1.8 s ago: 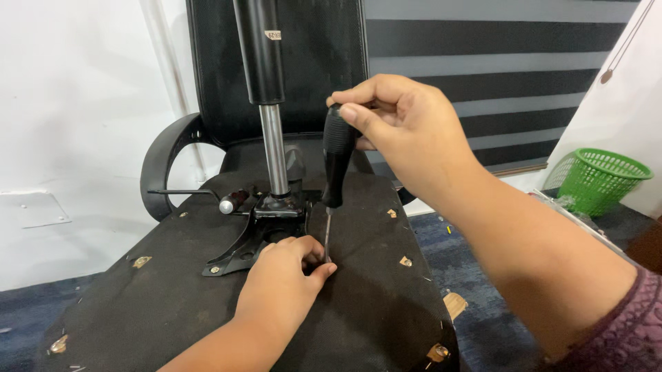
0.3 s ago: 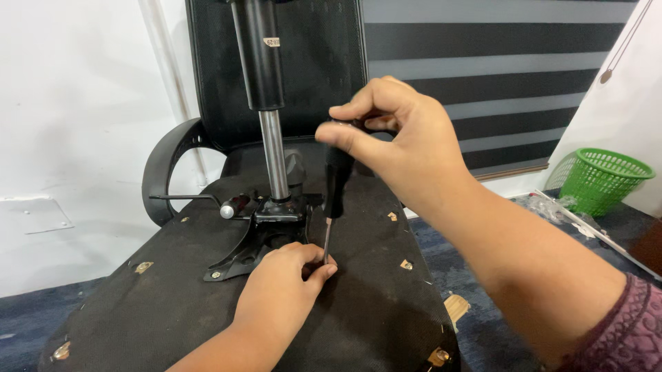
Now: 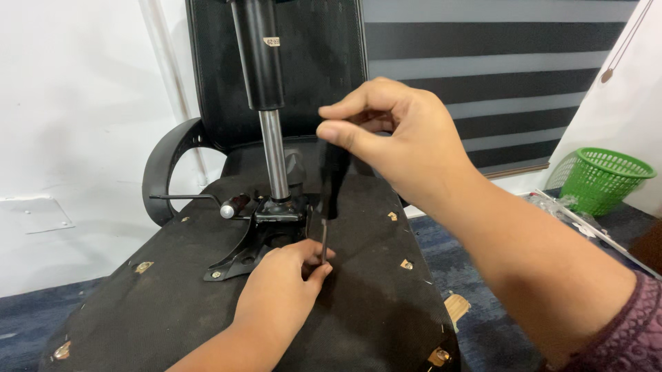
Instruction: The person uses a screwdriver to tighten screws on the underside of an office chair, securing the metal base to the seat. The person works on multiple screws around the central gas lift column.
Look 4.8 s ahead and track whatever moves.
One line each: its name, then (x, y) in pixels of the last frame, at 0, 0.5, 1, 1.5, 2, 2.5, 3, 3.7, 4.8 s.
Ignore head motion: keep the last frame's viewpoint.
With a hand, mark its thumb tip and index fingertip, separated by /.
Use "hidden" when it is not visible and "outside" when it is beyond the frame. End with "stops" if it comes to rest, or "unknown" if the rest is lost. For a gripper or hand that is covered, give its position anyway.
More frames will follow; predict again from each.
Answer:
right hand: (323, 132)/(322, 120) (325, 132)/(329, 122) (330, 131)/(335, 127) (333, 127)/(334, 122) (338, 134)/(348, 126) (332, 136)/(355, 133) (316, 142)/(330, 129) (338, 130)/(350, 130) (332, 142)/(323, 137)

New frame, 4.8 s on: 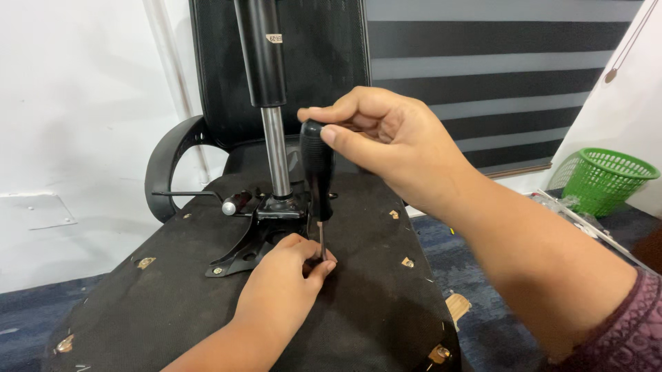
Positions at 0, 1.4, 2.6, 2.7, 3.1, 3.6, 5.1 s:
black-handled screwdriver: (320, 188) (324, 187) (323, 185) (322, 185) (326, 187) (338, 189) (342, 191)
right hand: (334, 137)/(325, 132) (321, 134)/(325, 121) (331, 151)/(322, 107) (329, 152)/(323, 110) (329, 155)/(327, 109) (318, 168)/(342, 112) (330, 149)/(352, 110)

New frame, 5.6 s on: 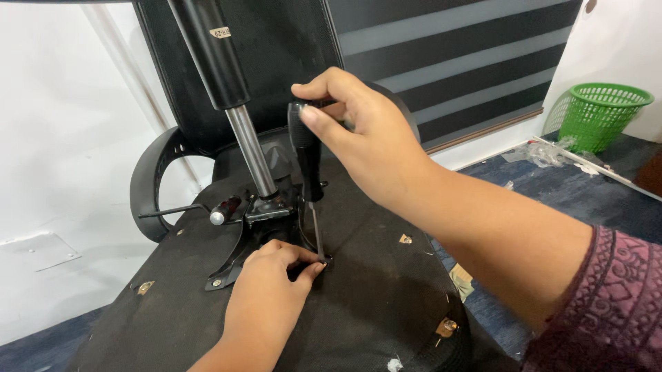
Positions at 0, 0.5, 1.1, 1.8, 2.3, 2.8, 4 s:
black-handled screwdriver: (310, 179) (309, 178) (311, 183) (306, 180) (296, 180) (287, 186) (253, 201)
left hand: (324, 265)/(314, 264) (326, 244)/(303, 218) (324, 157)/(299, 142) (309, 146)/(280, 99) (292, 127)/(282, 98) (278, 117)/(289, 100) (216, 156)/(213, 145)
right hand: (304, 118)/(297, 98) (303, 105)/(287, 101) (298, 101)/(289, 106) (296, 115)/(291, 104) (299, 113)/(281, 99) (285, 146)/(281, 104) (238, 179)/(230, 159)

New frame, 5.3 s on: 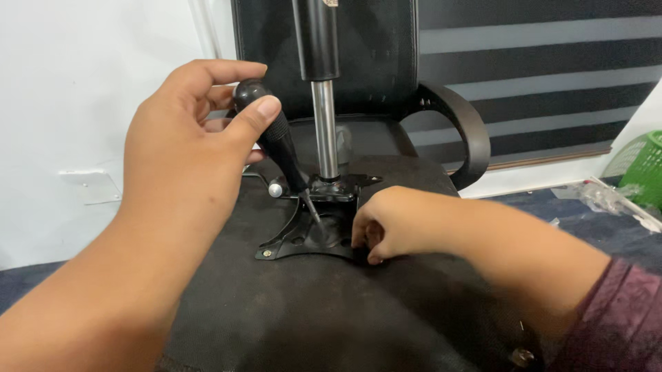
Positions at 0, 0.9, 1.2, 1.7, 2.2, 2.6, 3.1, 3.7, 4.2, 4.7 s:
black-handled screwdriver: (283, 155) (291, 157) (295, 160) (274, 155) (297, 171) (307, 174) (318, 170) (319, 169) (366, 159) (373, 170)
small metal screw: hidden (377, 254) (378, 252) (380, 251) (381, 250) (382, 250) (381, 249) (381, 249) (387, 252) (394, 256)
left hand: (271, 103)/(262, 72) (270, 105)/(262, 76) (266, 107)/(259, 87) (218, 123)/(218, 127) (249, 127)/(254, 121) (278, 125)/(276, 117) (281, 120)/(272, 123) (300, 118)/(287, 118) (383, 103)/(345, 85) (400, 116)/(370, 84)
right hand: (372, 265)/(361, 247) (387, 257)/(375, 246) (384, 267)/(375, 230) (377, 253)/(375, 247) (397, 254)/(385, 243) (397, 253)/(386, 246) (395, 256)/(382, 247) (391, 251)/(381, 246) (391, 255)/(393, 249) (380, 251)/(367, 244)

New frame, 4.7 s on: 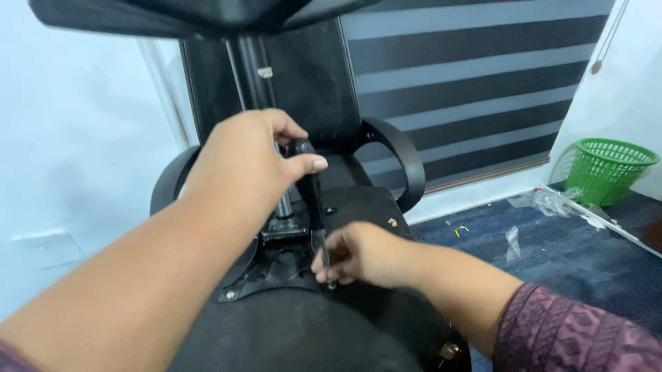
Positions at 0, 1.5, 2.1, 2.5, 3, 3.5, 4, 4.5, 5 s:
black-handled screwdriver: (313, 207) (301, 204) (293, 221) (302, 201) (302, 206) (299, 216) (295, 217) (303, 211) (303, 210)
left hand: (325, 165)/(301, 138) (281, 155)/(282, 142) (289, 157)/(275, 158) (306, 165)/(284, 137) (300, 162)/(267, 143) (299, 172)/(258, 164) (283, 180)/(261, 162) (297, 175)/(268, 149) (290, 150)/(272, 150)
right hand: (329, 277)/(318, 272) (307, 226)/(299, 211) (297, 253)/(310, 230) (325, 282)/(329, 269) (335, 284)/(337, 280) stops

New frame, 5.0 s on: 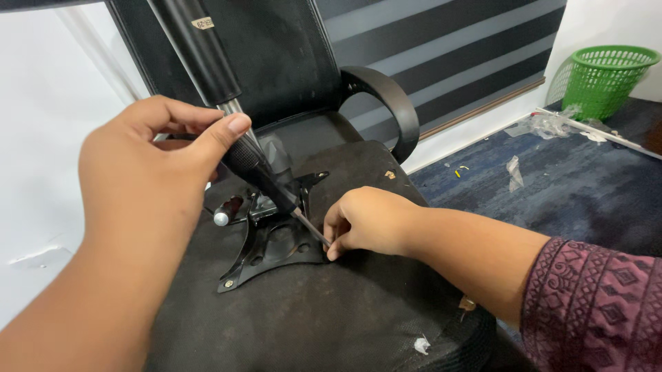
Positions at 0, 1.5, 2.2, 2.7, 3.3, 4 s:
black-handled screwdriver: (272, 189) (280, 185) (286, 183) (288, 181) (271, 177) (285, 174)
left hand: (238, 126)/(221, 130) (259, 120)/(235, 120) (261, 145)/(239, 109) (272, 121)/(247, 105) (233, 112)/(231, 112) (274, 116)/(247, 102)

